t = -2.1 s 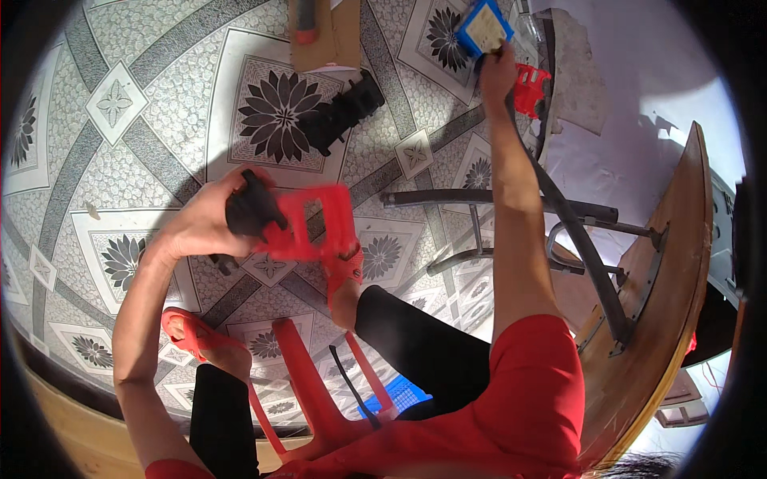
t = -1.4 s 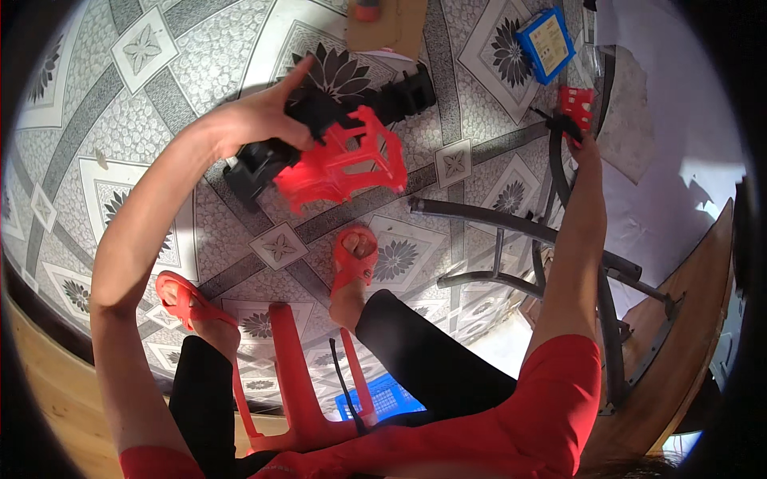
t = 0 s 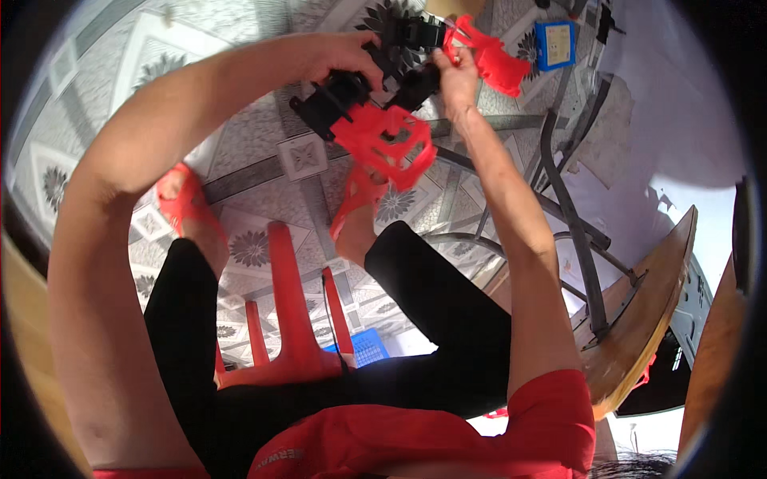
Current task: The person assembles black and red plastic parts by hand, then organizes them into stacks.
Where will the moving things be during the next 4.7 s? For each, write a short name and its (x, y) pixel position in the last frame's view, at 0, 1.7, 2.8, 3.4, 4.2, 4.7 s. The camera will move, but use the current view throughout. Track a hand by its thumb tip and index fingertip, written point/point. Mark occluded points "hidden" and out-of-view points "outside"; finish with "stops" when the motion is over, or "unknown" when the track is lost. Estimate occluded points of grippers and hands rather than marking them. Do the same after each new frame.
black plastic chassis: (330, 102) (88, 149) (600, 348) (562, 367) stops
red plastic toy car shell: (489, 57) outside (540, 402) (540, 402) (488, 451) (496, 478)
red plastic toy car shell: hidden (535, 464) (535, 464) (513, 450) (527, 468) (524, 466)
left hand: (381, 89)/(383, 61) (155, 191)/(163, 179) (585, 363)/(635, 361) (542, 373)/(575, 394) (481, 474)/(507, 417) outside/(501, 447)
right hand: (433, 51)/(439, 52) outside (536, 411)/(545, 412) (497, 405)/(510, 391) (512, 416)/(522, 410) (534, 408)/(543, 405)

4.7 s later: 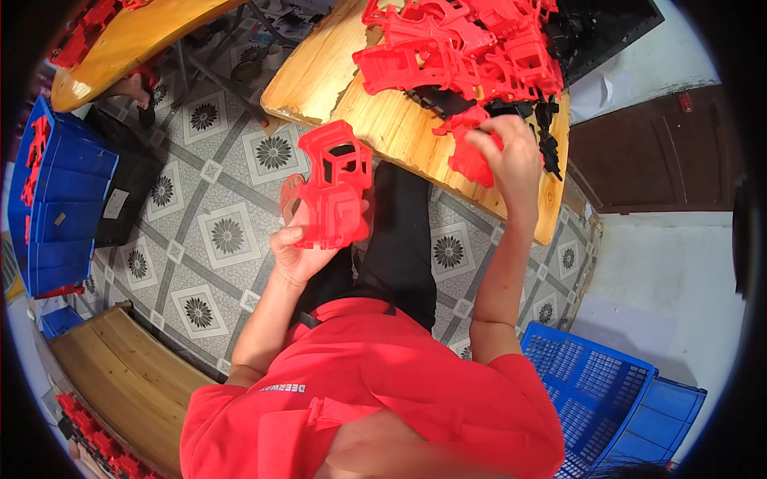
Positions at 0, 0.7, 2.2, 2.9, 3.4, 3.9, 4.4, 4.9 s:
black plastic chassis: (437, 101) (440, 99) (395, 78) (107, 17) hidden hidden hidden hidden
red plastic toy car shell: (333, 186) (347, 90) (361, 81) (116, 25) hidden hidden hidden hidden
red plastic toy car shell: (473, 153) (489, 184) (489, 184) (489, 184) (489, 184) (533, 206) (451, 244) (440, 187)
black plastic chassis: (549, 153) (549, 153) (549, 153) (549, 153) (549, 153) (549, 153) (549, 153) (531, 170)
left hand: (289, 217)/(339, 173) (304, 77)/(347, 74) (400, 111)/(346, 52) (94, 14)/(98, 17) (445, 169)/(433, 105) (462, 236)/(475, 181) (423, 214)/(446, 213) (408, 168)/(391, 131)
right hand: (473, 138)/(481, 125) (440, 89)/(445, 79) (395, 48)/(386, 27) (482, 9)/outside (612, 96)/(598, 70) (527, 214)/(533, 207) (564, 145)/(566, 135) (541, 192)/(544, 188)

